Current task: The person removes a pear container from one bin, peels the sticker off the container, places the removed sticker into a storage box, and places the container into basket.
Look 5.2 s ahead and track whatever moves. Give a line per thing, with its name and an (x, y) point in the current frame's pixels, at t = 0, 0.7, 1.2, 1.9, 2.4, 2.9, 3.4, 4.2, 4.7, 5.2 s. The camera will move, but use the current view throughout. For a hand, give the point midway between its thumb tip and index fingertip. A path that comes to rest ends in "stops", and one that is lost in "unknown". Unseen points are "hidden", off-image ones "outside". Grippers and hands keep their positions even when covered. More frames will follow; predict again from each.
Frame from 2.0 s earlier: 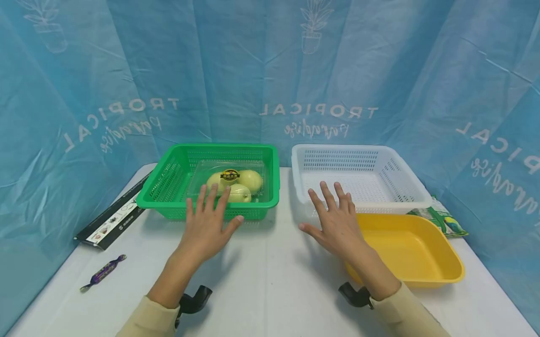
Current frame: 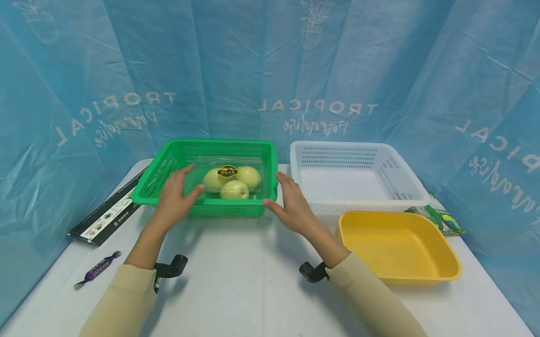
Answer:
left hand: (194, 174) (193, 167) (192, 168) (194, 171) (194, 172) (195, 172) (195, 172) (194, 169) (194, 164) (196, 158)

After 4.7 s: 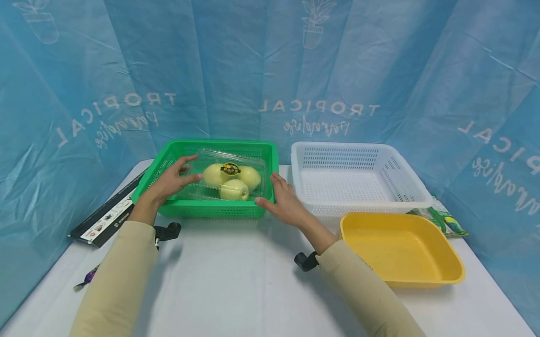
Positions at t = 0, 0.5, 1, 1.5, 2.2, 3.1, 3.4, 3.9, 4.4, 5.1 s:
clear plastic pear container: (228, 176) (228, 172) (229, 172) (229, 171) (218, 165) (209, 152) (207, 155) (206, 173) (205, 199) (206, 233)
black and yellow sticker: (230, 169) (233, 166) (234, 165) (234, 166) (222, 154) (210, 137) (208, 140) (205, 157) (205, 184) (205, 218)
left hand: (195, 165) (197, 159) (198, 158) (197, 156) (179, 149) (156, 143) (152, 146) (144, 166) (142, 194) (139, 229)

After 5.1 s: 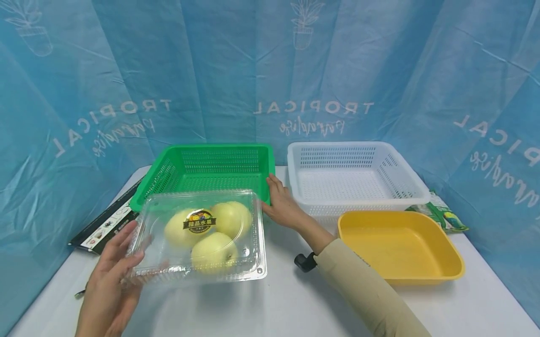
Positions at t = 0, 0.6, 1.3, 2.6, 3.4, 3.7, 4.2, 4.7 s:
clear plastic pear container: (200, 236) (204, 264) (217, 269) (235, 271) (242, 270) (246, 270) (251, 271) (253, 271)
black and yellow sticker: (199, 222) (204, 248) (219, 255) (235, 256) (242, 256) (246, 257) (252, 258) (253, 257)
left hand: (135, 234) (140, 256) (162, 256) (185, 259) (197, 262) (200, 262) (206, 263) (208, 262)

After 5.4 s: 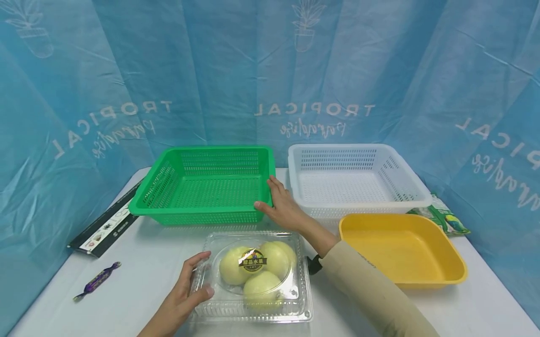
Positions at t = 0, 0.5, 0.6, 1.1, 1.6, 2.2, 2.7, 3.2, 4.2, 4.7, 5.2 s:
right hand: (257, 189) (257, 193) (257, 195) (259, 206) (253, 221) (249, 238) (247, 248) (248, 251) (248, 261) stops

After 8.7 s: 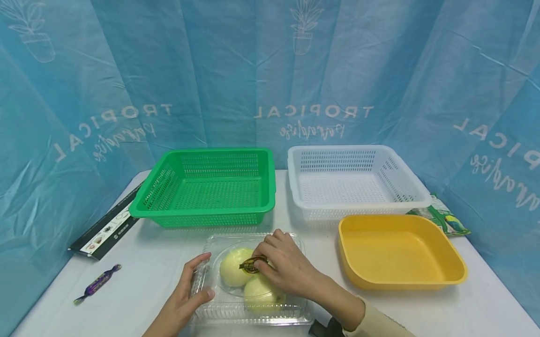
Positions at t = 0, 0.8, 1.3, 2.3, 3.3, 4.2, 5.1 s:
black and yellow sticker: (252, 266) (256, 258) (266, 252) (305, 234) (333, 235) (350, 237) (360, 241)
right hand: (250, 260) (254, 256) (263, 250) (302, 232) (329, 234) (347, 236) (355, 238)

